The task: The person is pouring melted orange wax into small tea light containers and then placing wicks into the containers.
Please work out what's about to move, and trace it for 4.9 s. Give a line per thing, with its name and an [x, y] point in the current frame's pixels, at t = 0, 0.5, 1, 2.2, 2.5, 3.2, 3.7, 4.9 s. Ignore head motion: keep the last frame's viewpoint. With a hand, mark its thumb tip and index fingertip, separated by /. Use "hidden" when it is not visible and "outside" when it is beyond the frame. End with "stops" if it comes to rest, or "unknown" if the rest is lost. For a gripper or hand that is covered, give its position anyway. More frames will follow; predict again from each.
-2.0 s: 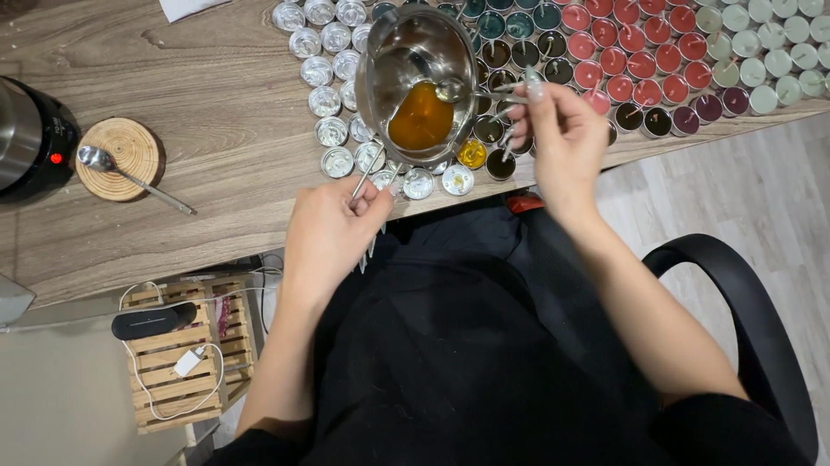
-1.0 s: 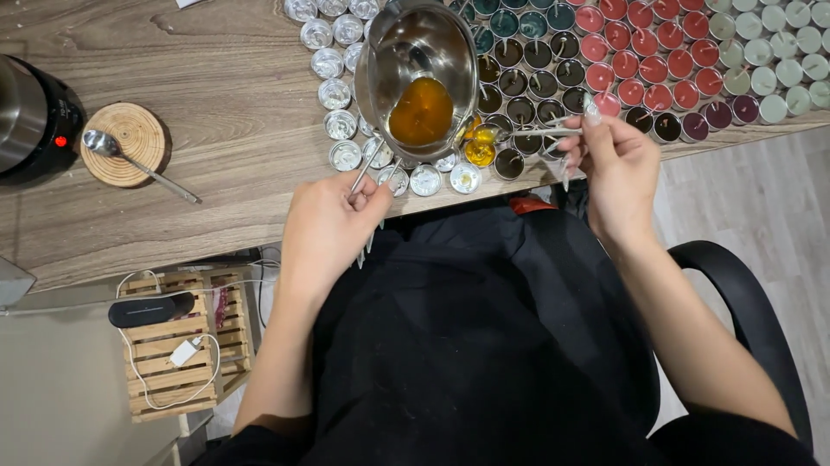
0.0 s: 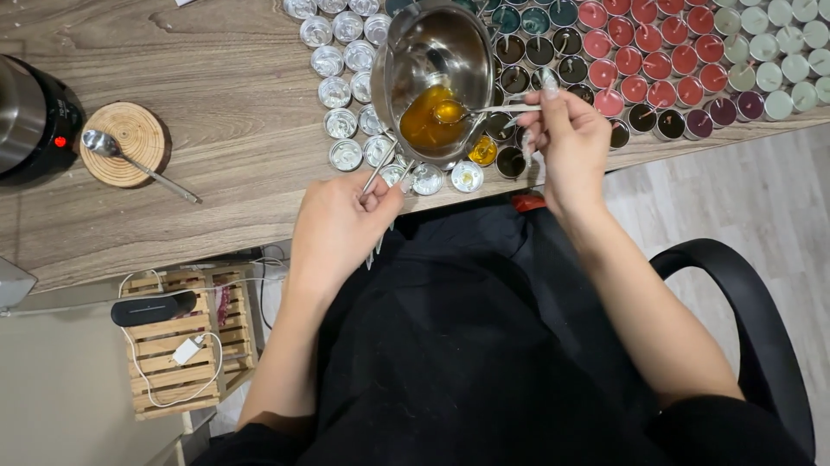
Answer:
stainless steel melting pot: [433, 83] [424, 79] [414, 80] [415, 86] stops
small long-handled metal spoon: [495, 109] [534, 129] [544, 127] [526, 122] [525, 120] stops
left hand: [400, 188]/[382, 205] [393, 184]/[375, 206] [384, 184]/[368, 203] [377, 194]/[359, 204] [379, 194]/[360, 201] stops
right hand: [551, 88]/[529, 99] [602, 114]/[578, 121] [600, 124]/[577, 126] [594, 117]/[568, 118] [590, 115]/[565, 117] stops

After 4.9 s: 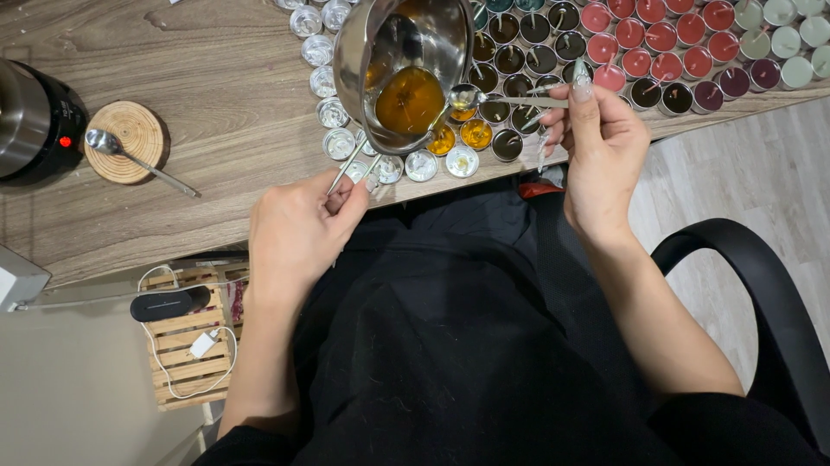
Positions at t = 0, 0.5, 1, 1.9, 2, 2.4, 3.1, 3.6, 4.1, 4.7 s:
stainless steel melting pot: [402, 73] [403, 73] [401, 74] [389, 77] [387, 76] [425, 91] [447, 95] [455, 97] stops
small long-handled metal spoon: [512, 100] [505, 91] [497, 89] [518, 94] [529, 98] [552, 118] [523, 114] [520, 116] [511, 127] [510, 126]
left hand: [363, 184]/[346, 190] [362, 184]/[345, 188] [362, 184]/[344, 190] [365, 190]/[350, 208] [364, 193]/[354, 209] [382, 204]/[368, 215] [394, 200]/[374, 209] [394, 199]/[373, 208] [396, 196]/[375, 202] [396, 194]/[373, 200]
right hand: [584, 89]/[555, 94] [581, 80]/[551, 84] [573, 76]/[543, 80] [596, 87]/[566, 90] [608, 94]/[579, 95] [634, 110]/[601, 113] [592, 108]/[564, 111] [592, 106]/[563, 110] [581, 111]/[556, 116] [577, 111]/[552, 117]

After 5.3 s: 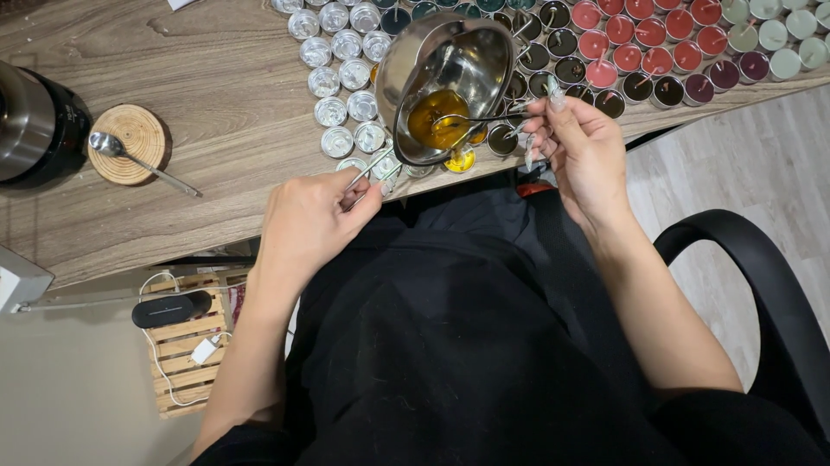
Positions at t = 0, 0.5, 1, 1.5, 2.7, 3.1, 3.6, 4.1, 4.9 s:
stainless steel melting pot: [444, 88] [444, 85] [445, 85] [448, 83] [410, 68] [349, 55] [323, 59] [331, 74] [353, 81]
small long-handled metal spoon: [490, 119] [487, 117] [491, 112] [490, 111] [486, 89] [464, 71] [480, 59] [465, 71] [408, 95]
left hand: [381, 188]/[360, 193] [380, 186]/[358, 191] [379, 186]/[359, 189] [379, 185]/[358, 190] [366, 182]/[355, 203] [324, 178]/[316, 196] [308, 190]/[301, 203] [311, 198]/[301, 208] [315, 196]/[294, 209]
right hand: [558, 100]/[535, 107] [557, 96]/[532, 106] [564, 97]/[538, 103] [565, 96]/[540, 103] [560, 71]/[530, 76] [539, 51]/[510, 55] [556, 45]/[526, 48] [537, 54]/[509, 59] [466, 71]/[448, 80]

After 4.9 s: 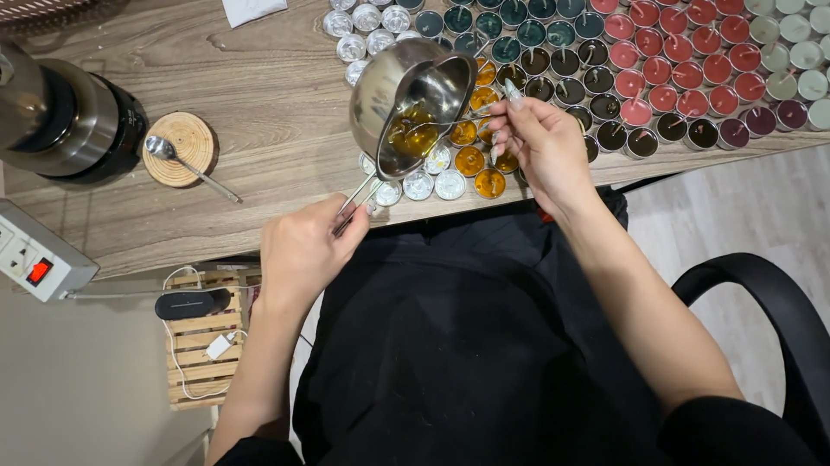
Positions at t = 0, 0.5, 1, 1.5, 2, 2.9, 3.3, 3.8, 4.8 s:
stainless steel melting pot: [411, 106] [413, 107] [420, 103] [425, 98] [427, 94] stops
small long-handled metal spoon: [458, 122] [462, 120] [470, 116] [474, 115] [476, 112] [481, 111] [485, 109] stops
right hand: [516, 103]/[496, 110] [520, 104]/[500, 113] [530, 101]/[508, 108] [532, 98]/[510, 104] [537, 99]/[513, 104] [541, 101]/[517, 107] stops

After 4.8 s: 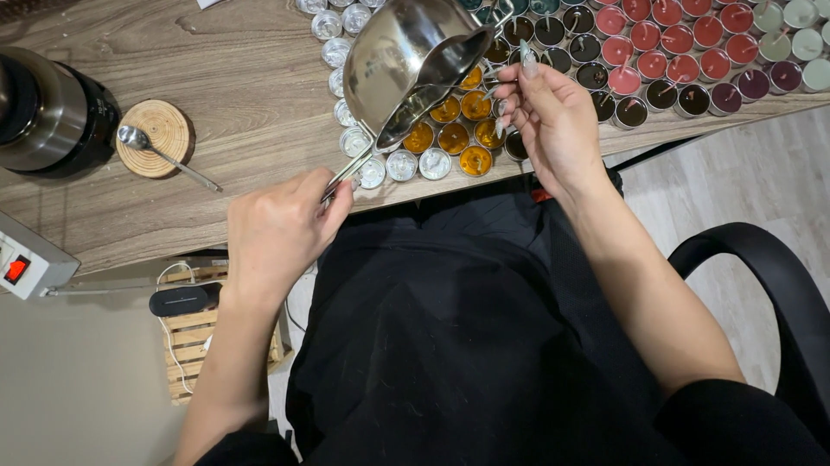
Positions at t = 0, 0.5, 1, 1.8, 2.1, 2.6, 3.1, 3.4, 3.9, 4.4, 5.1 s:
stainless steel melting pot: [411, 67] [410, 70] [408, 71] [325, 61] [260, 75] [199, 86] [106, 84] [42, 55] outside [123, 41] [156, 75]
small long-handled metal spoon: [472, 85] [472, 83] [472, 84] [463, 104] [489, 59] outside outside outside stops
left hand: [351, 182]/[324, 199] [349, 181]/[322, 198] [350, 182]/[323, 201] [318, 196]/[321, 209] [288, 197]/[295, 211] [255, 200]/[269, 211] [179, 200]/[211, 209] [120, 196]/[161, 202] [71, 187]/[130, 192] [188, 185]/[219, 195] [213, 200]/[232, 215]
right hand: [530, 68]/[505, 76] [532, 66]/[507, 73] [532, 67]/[508, 74] [520, 84]/[496, 91] [572, 54]/[547, 53] outside [242, 25]/[232, 3] [249, 59]/[230, 28] [217, 170]/[184, 111] [459, 23]/outside outside

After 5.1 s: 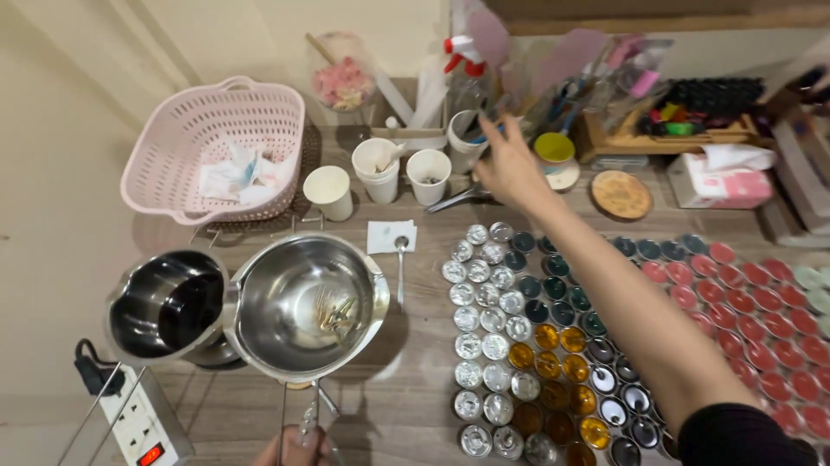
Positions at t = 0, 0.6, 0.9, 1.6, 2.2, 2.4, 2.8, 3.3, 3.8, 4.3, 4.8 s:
stainless steel melting pot: [306, 307] [324, 297] [316, 303] [321, 294] [408, 335] [436, 345] [476, 357] [478, 360] [484, 358] [485, 356] [491, 358]
black tweezers: [475, 119] [474, 116] [467, 122] [412, 160] [669, 322] [671, 384] [591, 403] [516, 366] [525, 384] [544, 363] [563, 362]
left hand: [308, 429]/[316, 446] [326, 423]/[338, 437] [325, 421]/[337, 433] [334, 403]/[351, 420] [415, 446]/[416, 457] outside outside outside outside outside outside
right hand: [476, 168]/[481, 115] [472, 127]/[482, 97] [423, 162]/[422, 125] [416, 148]/[411, 150] [717, 345]/[693, 336] [692, 395]/[683, 383] [580, 402]/[584, 390] [502, 356]/[514, 369] [513, 378]/[526, 380] [533, 350]/[549, 362] [552, 355]/[570, 359]

